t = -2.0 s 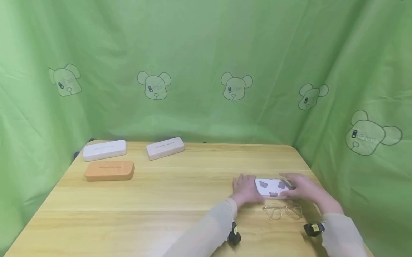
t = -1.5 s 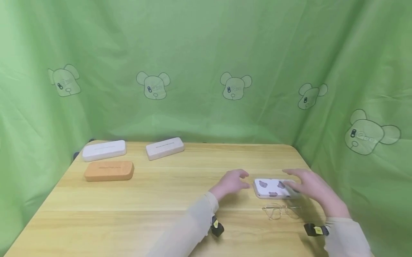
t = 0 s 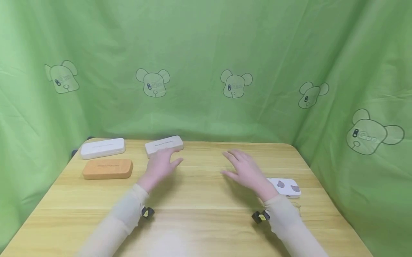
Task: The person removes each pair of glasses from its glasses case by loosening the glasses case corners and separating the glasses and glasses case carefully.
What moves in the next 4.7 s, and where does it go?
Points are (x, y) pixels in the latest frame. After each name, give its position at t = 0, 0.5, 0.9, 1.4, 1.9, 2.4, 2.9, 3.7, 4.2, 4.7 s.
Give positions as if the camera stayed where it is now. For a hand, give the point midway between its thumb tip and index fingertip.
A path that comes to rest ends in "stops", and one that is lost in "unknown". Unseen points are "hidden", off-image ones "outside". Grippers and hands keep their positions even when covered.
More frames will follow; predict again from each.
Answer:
pale pink glasses case: (164, 146) (164, 146) (164, 146) (164, 146) (165, 146) (164, 145) (165, 145) (169, 145) (174, 148) (182, 152)
left hand: (193, 153) (181, 148) (175, 144) (169, 147) (165, 150) (166, 150) (167, 147) (170, 146) (175, 149) (182, 152)
right hand: (232, 161) (214, 152) (202, 145) (195, 142) (190, 142) (187, 143) (188, 143) (190, 143) (197, 145) (205, 150)

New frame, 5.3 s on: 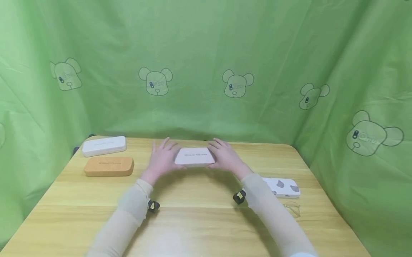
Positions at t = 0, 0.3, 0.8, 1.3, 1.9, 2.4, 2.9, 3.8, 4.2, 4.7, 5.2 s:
pale pink glasses case: (194, 157) (200, 160) (209, 164) (218, 170) (226, 175) (231, 179) (234, 183) stops
left hand: (194, 156) (199, 159) (208, 164) (216, 169) (223, 174) (227, 177) (230, 181) (231, 183) (231, 183) (230, 176) (229, 181)
right hand: (217, 156) (222, 159) (231, 164) (239, 169) (246, 175) (251, 179) (253, 182) (254, 184) (254, 183) (249, 180) (242, 182)

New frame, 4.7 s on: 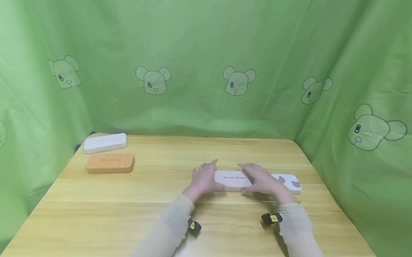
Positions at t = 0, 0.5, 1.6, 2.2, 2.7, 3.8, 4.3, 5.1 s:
right hand: (249, 177) (243, 178) (243, 179) (245, 176) (245, 174) (245, 169) (246, 166) (250, 162)

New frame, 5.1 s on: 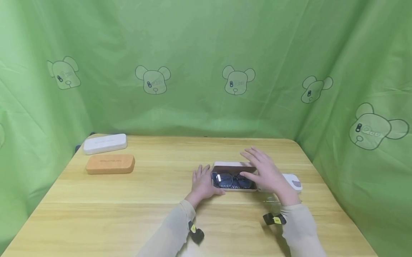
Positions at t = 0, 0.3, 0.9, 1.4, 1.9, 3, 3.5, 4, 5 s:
right hand: (250, 162) (250, 165) (244, 176) (244, 177) (244, 176) (245, 176) (247, 175) (249, 173) (251, 175)

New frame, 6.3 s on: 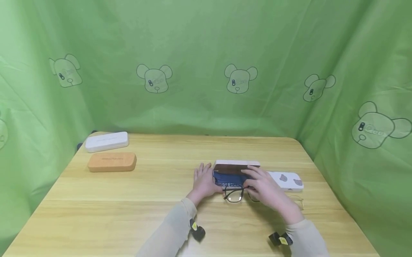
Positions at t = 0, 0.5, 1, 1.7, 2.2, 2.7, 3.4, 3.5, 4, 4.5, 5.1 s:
right hand: (254, 189) (253, 191) (250, 194) (250, 193) (251, 186) (248, 174) (247, 159) (247, 158) (247, 157) (248, 159) (247, 162)

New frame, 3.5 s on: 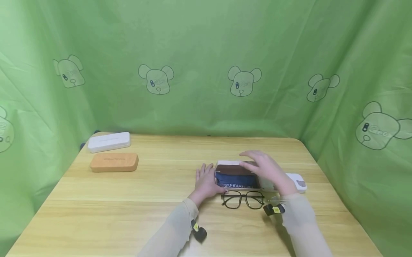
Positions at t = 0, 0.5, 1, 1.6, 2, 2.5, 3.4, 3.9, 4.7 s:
right hand: (249, 159) (249, 158) (250, 159) (250, 162) (250, 167) (249, 175) (249, 178) (249, 178) (253, 172)

